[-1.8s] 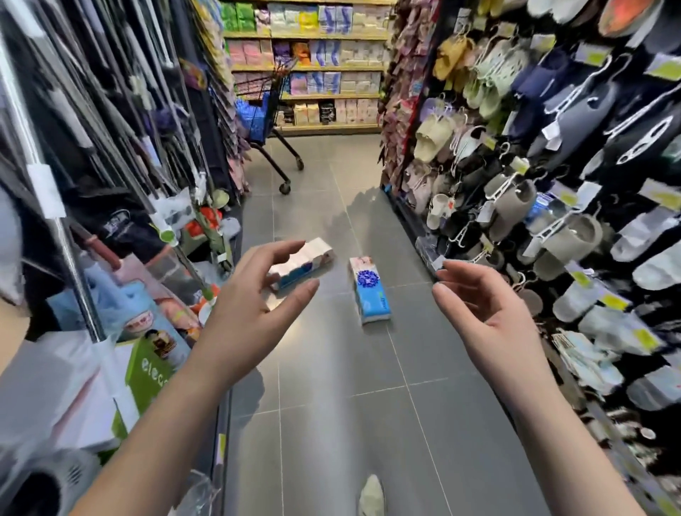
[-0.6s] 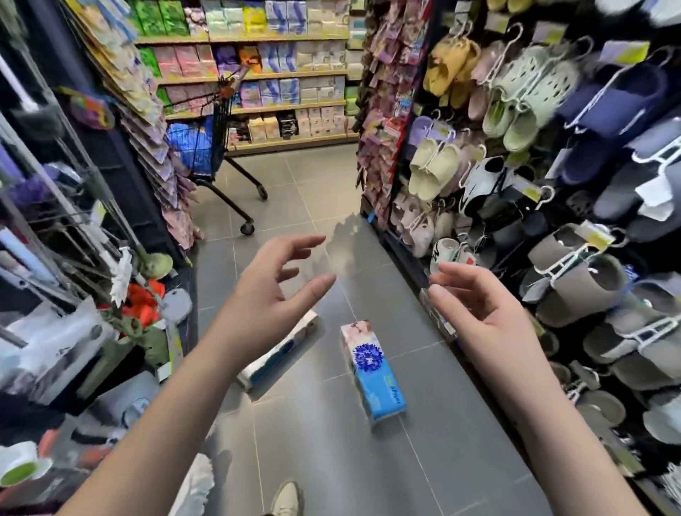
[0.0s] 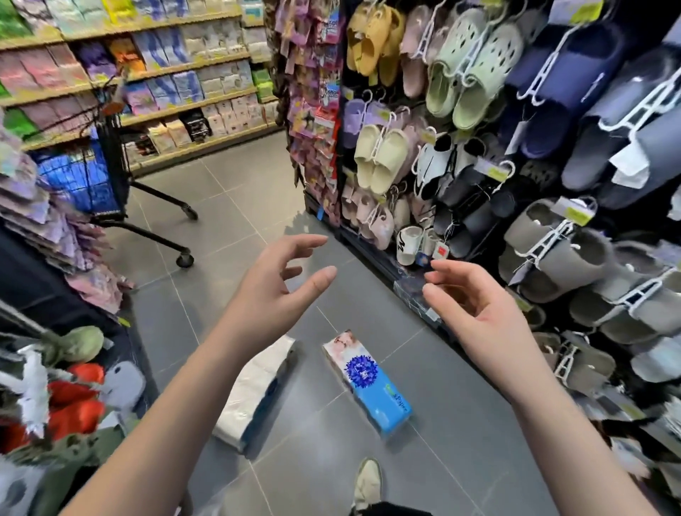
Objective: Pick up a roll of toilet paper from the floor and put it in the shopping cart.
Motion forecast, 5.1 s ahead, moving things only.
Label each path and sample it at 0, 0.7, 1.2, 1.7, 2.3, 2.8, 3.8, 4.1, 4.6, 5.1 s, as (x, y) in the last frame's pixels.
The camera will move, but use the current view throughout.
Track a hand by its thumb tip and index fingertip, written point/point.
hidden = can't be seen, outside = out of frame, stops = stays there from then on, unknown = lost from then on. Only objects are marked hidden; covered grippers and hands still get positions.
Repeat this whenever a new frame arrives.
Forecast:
blue and white toilet paper pack: (367, 381) (367, 381) (367, 381) (367, 381) (367, 381) (363, 378) (372, 383) (391, 363) (386, 372) (383, 372)
left hand: (332, 270)/(328, 239) (401, 207)/(403, 188) (381, 227)/(385, 218) (363, 287)/(364, 286) (359, 331)/(356, 326) (359, 343)/(353, 327) (361, 346)/(353, 346) (376, 330)/(369, 329) (357, 349)/(348, 336) (358, 351)/(370, 334)
right hand: (429, 289)/(431, 265) (468, 232)/(476, 218) (443, 264)/(453, 258) (415, 338)/(423, 337) (397, 376)/(407, 381) (395, 391)/(410, 403) (404, 389)/(420, 400) (419, 373)/(438, 383) (403, 398)/(423, 404) (400, 399)/(423, 379)

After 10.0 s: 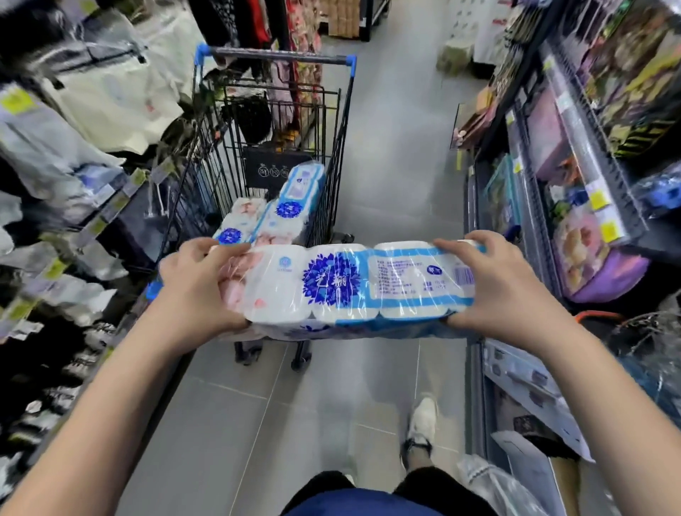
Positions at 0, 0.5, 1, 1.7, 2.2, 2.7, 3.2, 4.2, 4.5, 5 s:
blue and white toilet paper pack: (343, 286) (360, 176) (327, 123) (245, 113) (243, 156) (252, 192) (254, 197) (259, 171) (259, 171) hidden
left hand: (253, 321)/(251, 249) (305, 216)/(272, 171) (289, 176)/(249, 134) (236, 169)/(182, 155) (239, 204)/(197, 205) (247, 235)/(210, 232) (249, 233)/(208, 229) (200, 141)/(152, 132) (234, 150)/(189, 147) (334, 202)/(307, 224)
right hand: (444, 322)/(436, 242) (428, 189)/(409, 139) (382, 133)/(355, 89) (290, 108)/(253, 78) (275, 144)/(238, 127) (285, 175)/(248, 164) (278, 180)/(247, 169) (213, 121)/(167, 94) (233, 116)/(190, 102) (290, 155)/(250, 152)

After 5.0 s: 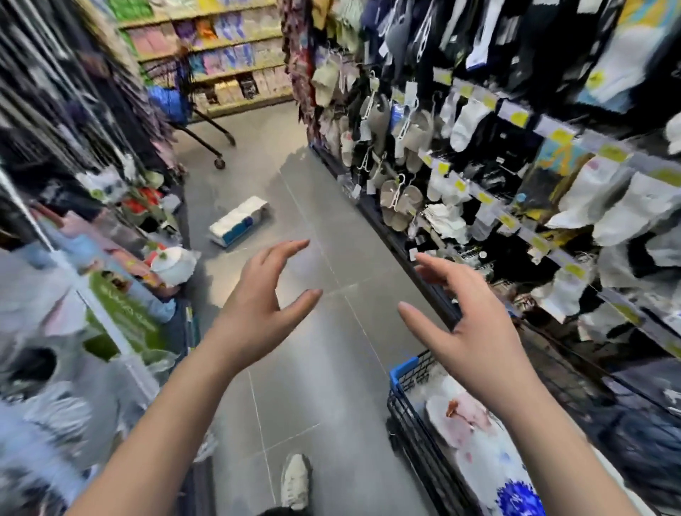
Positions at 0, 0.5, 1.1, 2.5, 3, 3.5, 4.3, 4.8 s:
left hand: (317, 289)/(309, 241) (166, 235)/(158, 204) (136, 184)/(130, 163) (144, 84)/(142, 79) (166, 84)/(161, 79) (171, 94)/(165, 93) (208, 189)/(201, 193) (216, 213)/(208, 217)
right hand: (403, 308)/(414, 260) (230, 239)/(235, 203) (181, 176)/(183, 153) (175, 84)/(175, 75) (189, 80)/(188, 74) (194, 84)/(193, 81) (230, 172)/(231, 171) (237, 194)/(240, 192)

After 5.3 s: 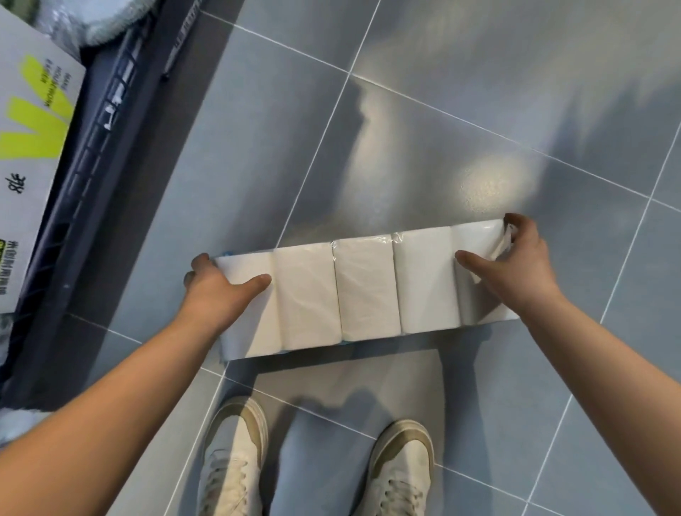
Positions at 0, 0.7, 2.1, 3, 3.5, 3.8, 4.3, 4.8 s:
blue and white toilet paper pack: (365, 288) (372, 234) (356, 228) hidden hidden hidden hidden hidden
left hand: (263, 276)/(208, 257) (282, 215)/(239, 203) (255, 234)/(252, 154) unknown
right hand: (458, 252)/(507, 216) (467, 221)/(519, 198) (459, 290)/(490, 221) unknown

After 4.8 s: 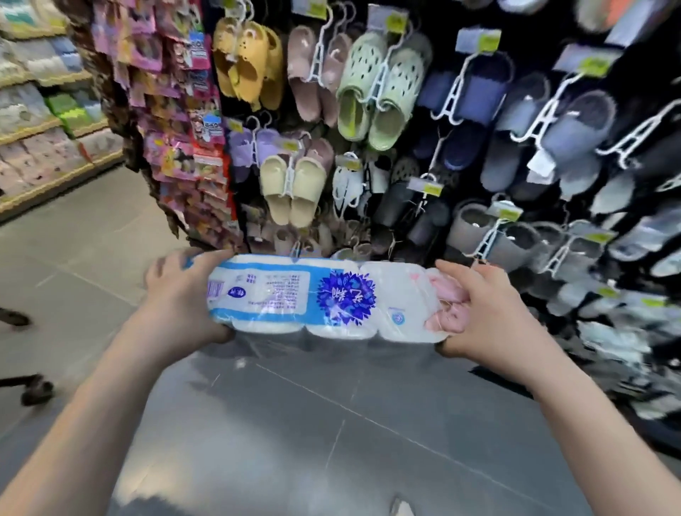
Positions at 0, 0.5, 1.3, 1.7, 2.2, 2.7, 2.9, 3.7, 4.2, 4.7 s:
blue and white toilet paper pack: (333, 301) (574, 394) outside outside outside hidden hidden outside outside outside
left hand: (236, 338)/(232, 256) (450, 386)/(463, 288) outside outside outside outside outside outside outside outside
right hand: (442, 350)/(435, 266) outside outside unknown

